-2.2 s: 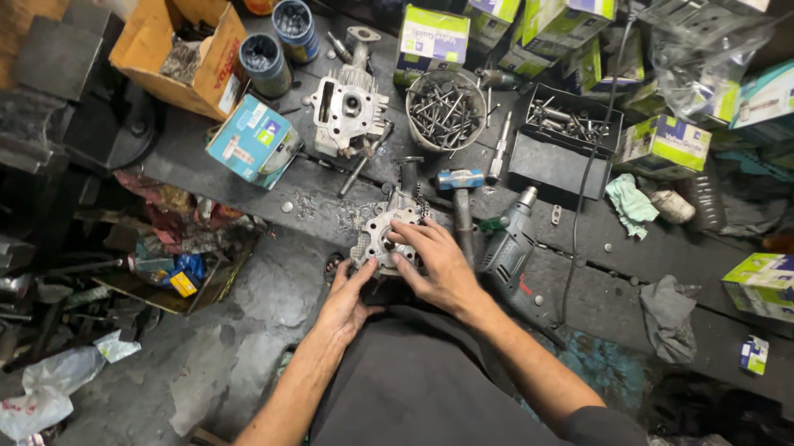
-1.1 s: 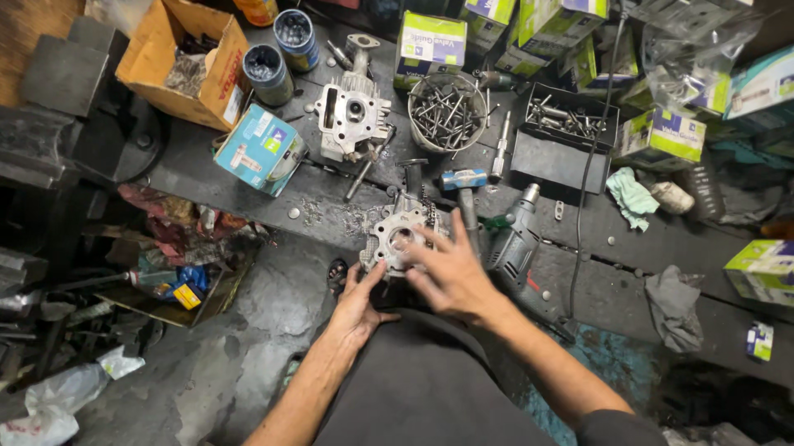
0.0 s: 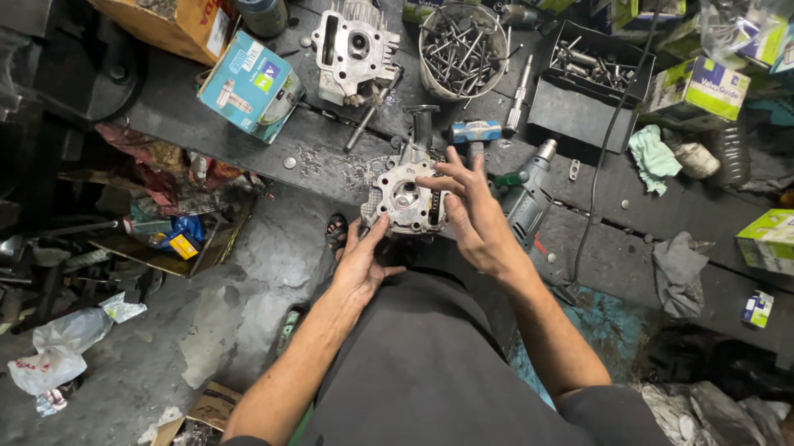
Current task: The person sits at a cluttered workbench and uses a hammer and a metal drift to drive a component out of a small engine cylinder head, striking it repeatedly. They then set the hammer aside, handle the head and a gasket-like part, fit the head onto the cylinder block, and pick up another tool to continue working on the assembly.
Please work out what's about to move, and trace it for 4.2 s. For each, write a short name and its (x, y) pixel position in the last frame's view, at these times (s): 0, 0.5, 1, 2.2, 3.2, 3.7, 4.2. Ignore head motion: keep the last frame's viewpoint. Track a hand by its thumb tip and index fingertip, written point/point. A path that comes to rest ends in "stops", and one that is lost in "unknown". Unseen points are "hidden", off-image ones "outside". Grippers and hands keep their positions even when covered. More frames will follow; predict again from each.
right hand: (449, 200)/(443, 169) (416, 209)/(406, 178) (421, 209)/(420, 170) (414, 208)/(405, 175) (403, 212)/(403, 199) (405, 209)/(409, 189) (583, 97)/(558, 62)

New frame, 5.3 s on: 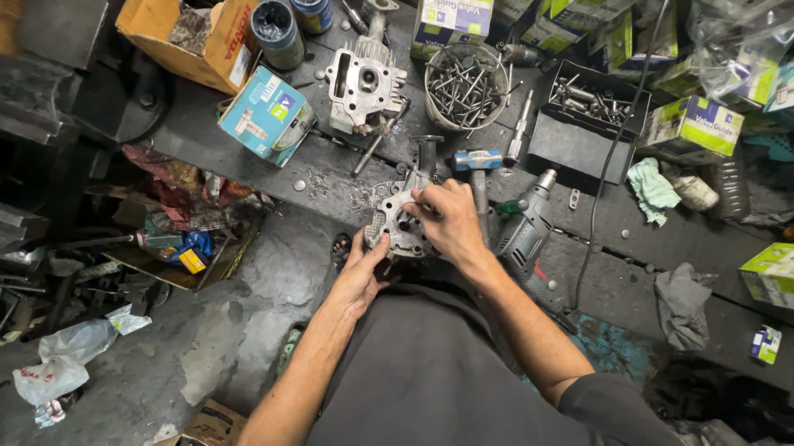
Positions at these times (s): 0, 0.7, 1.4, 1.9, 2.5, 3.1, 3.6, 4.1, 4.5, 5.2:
grimy cylinder head with dark intake pipe: (407, 221) (410, 217) (405, 219) (392, 219) (616, 297) (614, 293) (664, 286) (657, 287) stops
timing chain: (437, 218) (437, 218) hidden hidden (650, 339) (625, 312) (675, 326) (754, 349) (643, 301) (643, 303)
thin steel valve stem: (414, 208) (709, 99) hidden hidden hidden hidden hidden hidden hidden hidden
left hand: (385, 238)/(379, 224) (382, 236)/(373, 223) (381, 243)/(372, 225) (374, 197)/(371, 192) (661, 283)/(687, 244) (679, 275)/(681, 249) (671, 342)/(700, 320) (714, 337)/(741, 329) (615, 294)/(628, 285) (535, 331)/(535, 320)
right hand: (404, 211)/(418, 204) (731, 86)/(707, 87) (414, 211)/(430, 173) (428, 211)/(427, 206) (633, 339)/(664, 331) (609, 318)/(629, 326) (673, 336)/(685, 323) (793, 361)/outside (673, 313)/(683, 303) (542, 347)/(551, 321)

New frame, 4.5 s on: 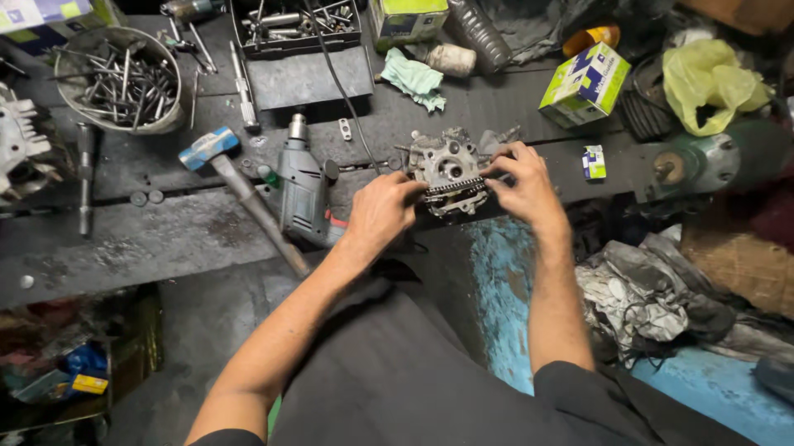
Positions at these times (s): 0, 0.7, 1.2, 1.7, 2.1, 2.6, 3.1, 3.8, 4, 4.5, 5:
silver finned cylinder head with silver intake pipe: (12, 142) (12, 142) (12, 142) (12, 142) (12, 142) (12, 142) (12, 142) (8, 141) outside (17, 205) (109, 282)
blue-headed hammer: (242, 190) (242, 190) (242, 192) (204, 190) (208, 190) (208, 178) stops
gray electric drill: (304, 192) (304, 192) (300, 193) (303, 194) (298, 193) (287, 189) stops
left hand: (419, 198)/(425, 184) (362, 279)/(360, 267) (313, 260)/(263, 232) (228, 269)/(196, 243) (238, 263)/(216, 244) (126, 240)/(126, 228) (83, 221)/(98, 214) (70, 187)/(84, 184) (56, 182)/(62, 180) (70, 245)/(79, 245) (127, 311)/(135, 293)
right hand: (488, 183)/(488, 170) (380, 289)/(371, 261) (309, 243)/(309, 195) (326, 234)/(324, 195) (302, 168)/(298, 145) (231, 206)/(215, 196) (208, 58)/(196, 27) (107, 192)/(99, 161) (110, 201)/(100, 172) (191, 202)/(184, 183) outside

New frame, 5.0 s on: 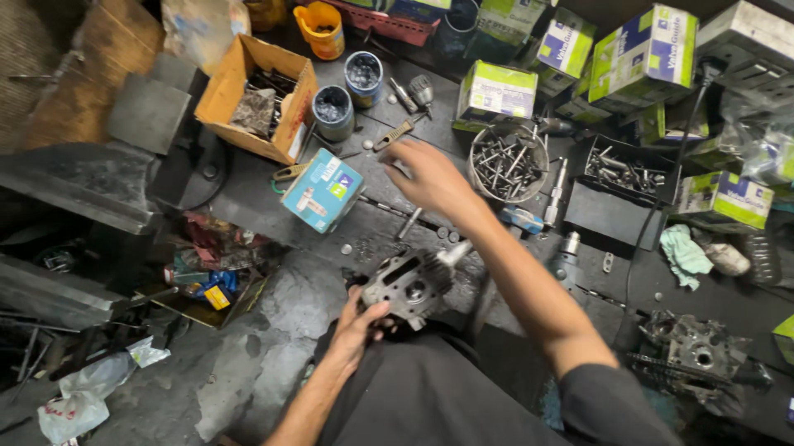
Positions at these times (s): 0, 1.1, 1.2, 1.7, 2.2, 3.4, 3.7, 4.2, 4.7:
silver finned cylinder head with silver intake pipe: (409, 287) (429, 269) stops
teal parts box with pink label: (323, 191) (352, 184) (368, 170) outside outside stops
left hand: (383, 305)/(375, 286) (350, 216)/(309, 177) (361, 201)/(319, 161) outside (378, 59)/(364, 20) (388, 243)/(387, 232) (380, 243)/(380, 230) (349, 253)/(348, 240) (357, 253)/(356, 240)
right hand: (388, 172)/(385, 161) (479, 255)/(477, 238) (486, 260)/(484, 245) (494, 276)/(491, 264) (487, 286)/(483, 273) (459, 262)/(454, 249) (609, 188)/(602, 178) (623, 142)/(629, 134) (591, 179)/(607, 156)

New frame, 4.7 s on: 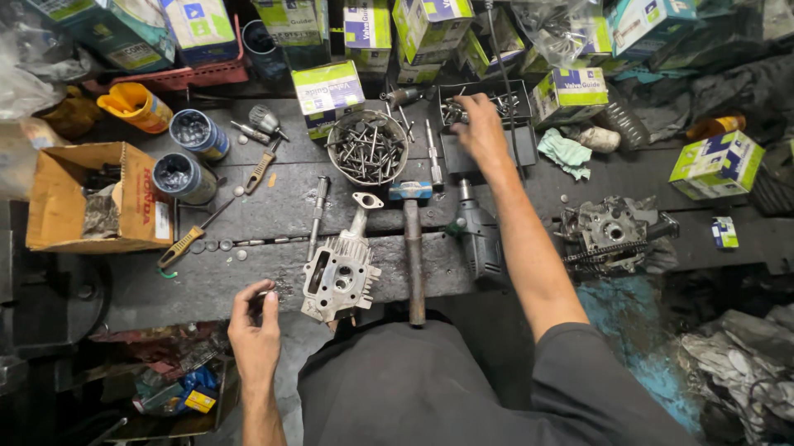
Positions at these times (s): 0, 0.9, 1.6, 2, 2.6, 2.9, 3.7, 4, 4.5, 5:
thin steel pilot rod: hidden (362, 263) hidden hidden (348, 289) (349, 288) (350, 288) (382, 253) (439, 189) hidden
left hand: (272, 295)/(266, 284) (332, 314)/(316, 307) (336, 316)/(331, 303) (338, 317)/(330, 307) (338, 317)/(329, 306) (338, 318)/(327, 304) (342, 320)/(331, 302) (345, 320)/(337, 302) (335, 325)/(326, 311) (295, 277)/(291, 266)
right hand: (452, 127)/(453, 103) (366, 269)/(371, 257) (358, 295)/(353, 280) (358, 301)/(351, 286) (352, 294)/(351, 279) (353, 294)/(351, 280) (359, 292)/(358, 279) (385, 229)/(380, 230) (450, 178)/(454, 170) (466, 82)/(477, 74)

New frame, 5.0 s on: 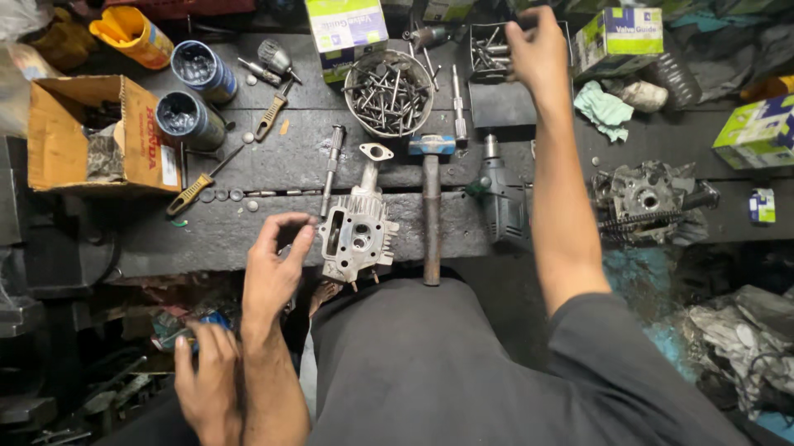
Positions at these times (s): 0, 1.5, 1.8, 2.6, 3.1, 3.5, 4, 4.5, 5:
silver finned cylinder head with silver intake pipe: (357, 237) (357, 237) (357, 237) (351, 244) (369, 207) (359, 210) (352, 208) (365, 223) (353, 207)
long steel drift with knurled grip: (331, 170) (256, 140) (282, 133) (292, 122) stops
left hand: (309, 230)/(305, 219) (271, 149)/(247, 128) (286, 145)/(273, 127) (318, 149)/(345, 173) (264, 207)/(292, 183) (271, 226)/(291, 204) (292, 238)/(257, 229) (293, 250)/(278, 244) (293, 250)/(278, 245)
right hand: (504, 18)/(517, 9) (418, 222)/(415, 207) (406, 227)/(402, 212) (408, 239)/(406, 225) (407, 215)/(412, 188) (399, 213)/(398, 190) (401, 211)/(405, 186) (393, 200)/(389, 186) (379, 181)/(377, 169)

